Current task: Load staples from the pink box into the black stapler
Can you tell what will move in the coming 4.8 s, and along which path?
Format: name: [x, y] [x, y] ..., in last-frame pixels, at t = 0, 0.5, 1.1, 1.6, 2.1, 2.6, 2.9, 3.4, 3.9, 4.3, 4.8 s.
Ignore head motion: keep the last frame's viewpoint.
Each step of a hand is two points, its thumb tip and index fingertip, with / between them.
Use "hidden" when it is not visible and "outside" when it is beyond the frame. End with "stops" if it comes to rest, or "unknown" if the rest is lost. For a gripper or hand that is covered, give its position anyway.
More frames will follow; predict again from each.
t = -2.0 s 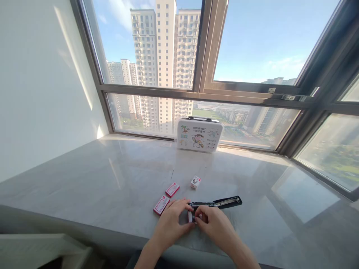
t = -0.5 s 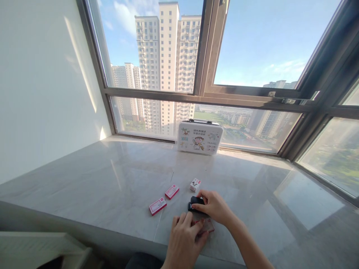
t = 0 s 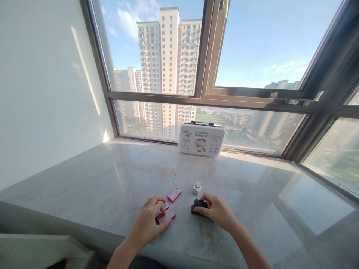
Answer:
black stapler: [200, 207] [200, 207] [222, 220] [170, 202] [163, 201] stops
pink staple box with red label: [166, 216] [171, 215] hidden hidden hidden [156, 205] stops
pink staple box with white label: [174, 194] [176, 194] [191, 186] [159, 189] [155, 188] stops
small white printed box: [197, 187] [197, 187] [198, 188] [166, 191] [161, 190] stops
left hand: [168, 219]/[164, 217] [174, 217]/[179, 194] [199, 198]/[200, 189] [164, 201]/[168, 192] [156, 198]/[161, 191] [155, 198]/[160, 190] [151, 196]/[152, 184] [204, 211]/[200, 193] [203, 212]/[200, 196] unknown
right hand: [197, 208]/[202, 204] [201, 208]/[203, 206] [223, 215]/[217, 214] [172, 202]/[169, 199] [166, 201]/[162, 205] [165, 200]/[162, 201] [172, 196]/[167, 198] [220, 217]/[218, 203] [215, 219]/[218, 203] unknown

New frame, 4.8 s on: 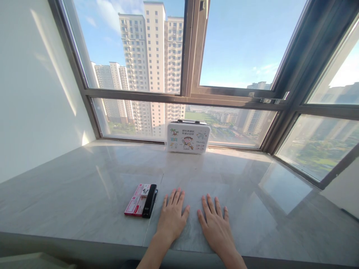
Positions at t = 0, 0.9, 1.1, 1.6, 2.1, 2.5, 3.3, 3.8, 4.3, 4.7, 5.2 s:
black stapler: [150, 201] [150, 201] [150, 201] [150, 201] [150, 201] [150, 201] [150, 201] [150, 201] [164, 199] [190, 201] [198, 193]

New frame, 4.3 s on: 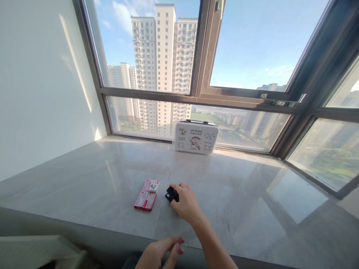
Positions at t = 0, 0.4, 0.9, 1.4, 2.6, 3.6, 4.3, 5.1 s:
black stapler: [172, 195] [198, 199] [205, 192] stops
pink staple box with red label: [149, 201] [149, 201] [149, 201] [157, 203] [200, 212] [202, 211] [199, 207] [199, 207]
left hand: [178, 245]/[186, 242] [199, 226]/[201, 204] [192, 210]/[189, 193] [165, 221]/[166, 207] [194, 218]/[194, 204] [192, 216]/[193, 201] [188, 195]/[184, 187] [189, 197]/[187, 192]
right hand: [176, 200]/[171, 185] [196, 198]/[195, 188] [232, 189]/[222, 186] [207, 214]/[206, 216] [206, 207]/[208, 214] [212, 207]/[210, 208] [200, 213]/[202, 211] [193, 194]/[193, 192]

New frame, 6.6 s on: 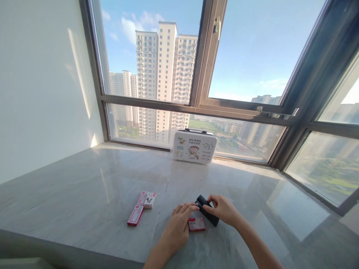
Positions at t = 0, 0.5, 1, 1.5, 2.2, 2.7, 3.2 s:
black stapler: [208, 211] [207, 229] [202, 227] stops
pink staple box with red label: [197, 224] [198, 237] [197, 240] [197, 240] [197, 240] [197, 240] hidden
pink staple box with white label: [136, 215] [136, 215] [138, 216] [170, 235] [197, 236] stops
pink staple box with white label: [142, 198] [142, 198] [142, 198] [142, 198] [143, 199] [151, 234] [196, 228]
left hand: [187, 225]/[200, 211] [195, 254]/[196, 228] [147, 216]/[154, 206] [173, 246]/[176, 227] [141, 200]/[144, 193] [151, 245]/[149, 237] [202, 255]/[197, 215]
right hand: [205, 206]/[208, 206] [210, 225]/[203, 227] [209, 221]/[204, 218] [205, 223]/[203, 223] stops

